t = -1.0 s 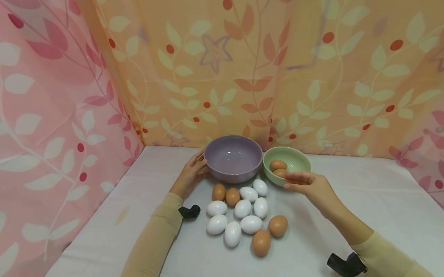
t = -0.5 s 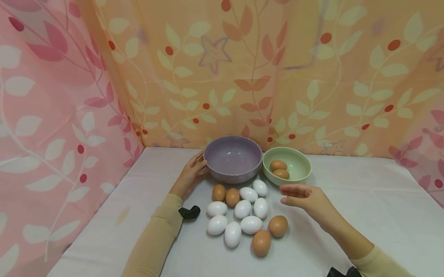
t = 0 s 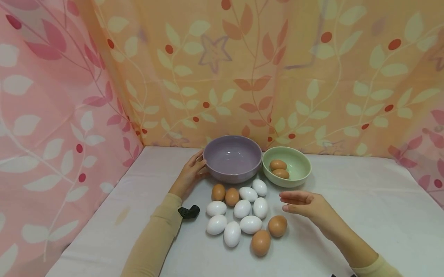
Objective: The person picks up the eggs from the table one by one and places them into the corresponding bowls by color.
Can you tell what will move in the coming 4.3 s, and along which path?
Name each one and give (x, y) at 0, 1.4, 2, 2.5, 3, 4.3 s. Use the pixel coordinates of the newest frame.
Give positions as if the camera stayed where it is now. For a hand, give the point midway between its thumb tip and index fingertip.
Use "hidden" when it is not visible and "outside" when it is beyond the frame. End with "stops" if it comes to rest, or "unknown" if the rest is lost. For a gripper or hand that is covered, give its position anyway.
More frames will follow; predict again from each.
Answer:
right hand: (282, 200) (279, 220) (278, 224) (278, 224) (277, 224) (282, 216)

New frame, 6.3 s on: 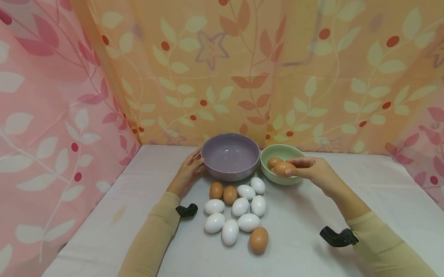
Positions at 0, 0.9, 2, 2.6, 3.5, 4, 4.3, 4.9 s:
brown egg: (284, 169) (278, 163) (275, 162) (274, 164) stops
right hand: (286, 167) (277, 159) (274, 159) (273, 162) (274, 164) (274, 165) (274, 164) (278, 164)

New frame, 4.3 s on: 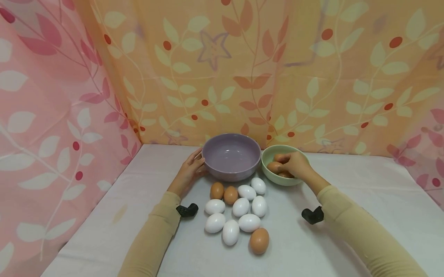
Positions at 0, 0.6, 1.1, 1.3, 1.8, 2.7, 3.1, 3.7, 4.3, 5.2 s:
right hand: (275, 165) (279, 164) (282, 173) (280, 178) (274, 189) (267, 200) (263, 203) (259, 205) stops

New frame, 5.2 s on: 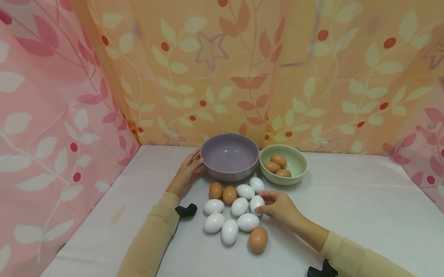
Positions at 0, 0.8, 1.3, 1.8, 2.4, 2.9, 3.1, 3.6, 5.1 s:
white egg: (257, 205) (258, 186) (251, 176) (245, 165) (240, 155) (236, 150) (233, 149) (231, 151) (227, 164)
right hand: (256, 204) (256, 186) (249, 174) (243, 163) (238, 154) (235, 148) (231, 148) (230, 150) (225, 165)

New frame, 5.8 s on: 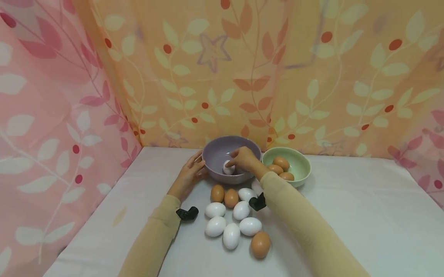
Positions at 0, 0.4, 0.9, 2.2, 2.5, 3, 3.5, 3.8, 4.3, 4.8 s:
right hand: (227, 162) (228, 160) (238, 176) (266, 215) (269, 221) (268, 233) (265, 238) (264, 240) stops

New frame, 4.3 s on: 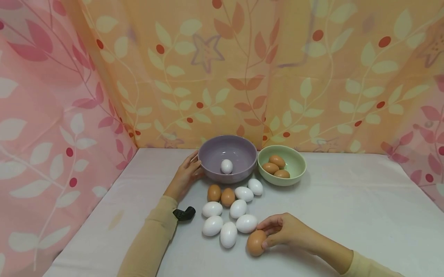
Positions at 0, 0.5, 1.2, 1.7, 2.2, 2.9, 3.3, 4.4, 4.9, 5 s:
brown egg: (257, 242) (258, 244) (260, 250) (260, 247) (262, 222) (269, 188) (271, 174) (270, 157) stops
right hand: (259, 239) (259, 241) (259, 248) (259, 245) (262, 221) (269, 186) (271, 170) (270, 152) stops

